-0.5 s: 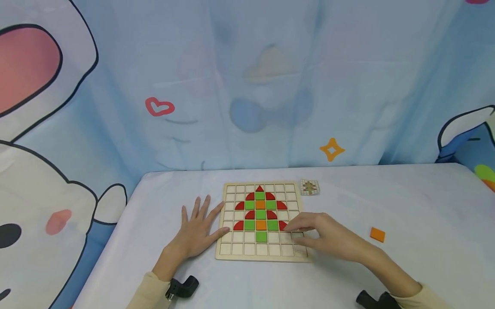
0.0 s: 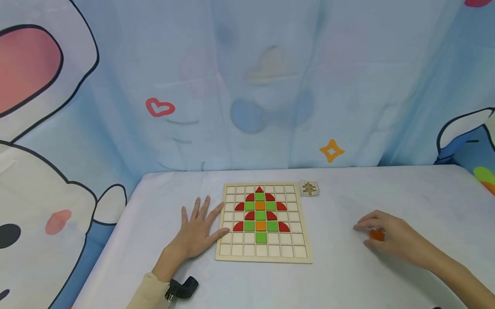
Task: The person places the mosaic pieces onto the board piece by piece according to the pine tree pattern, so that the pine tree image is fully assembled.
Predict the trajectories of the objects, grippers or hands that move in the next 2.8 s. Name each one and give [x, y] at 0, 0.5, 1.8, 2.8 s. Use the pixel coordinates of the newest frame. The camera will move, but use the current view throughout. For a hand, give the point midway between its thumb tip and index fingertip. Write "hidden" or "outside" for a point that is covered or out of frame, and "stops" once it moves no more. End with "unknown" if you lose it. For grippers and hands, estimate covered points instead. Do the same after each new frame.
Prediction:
orange square mosaic tile: [377, 235] [378, 234] [264, 244] [261, 251]
right hand: [370, 233] [385, 233] [275, 240] [272, 247]

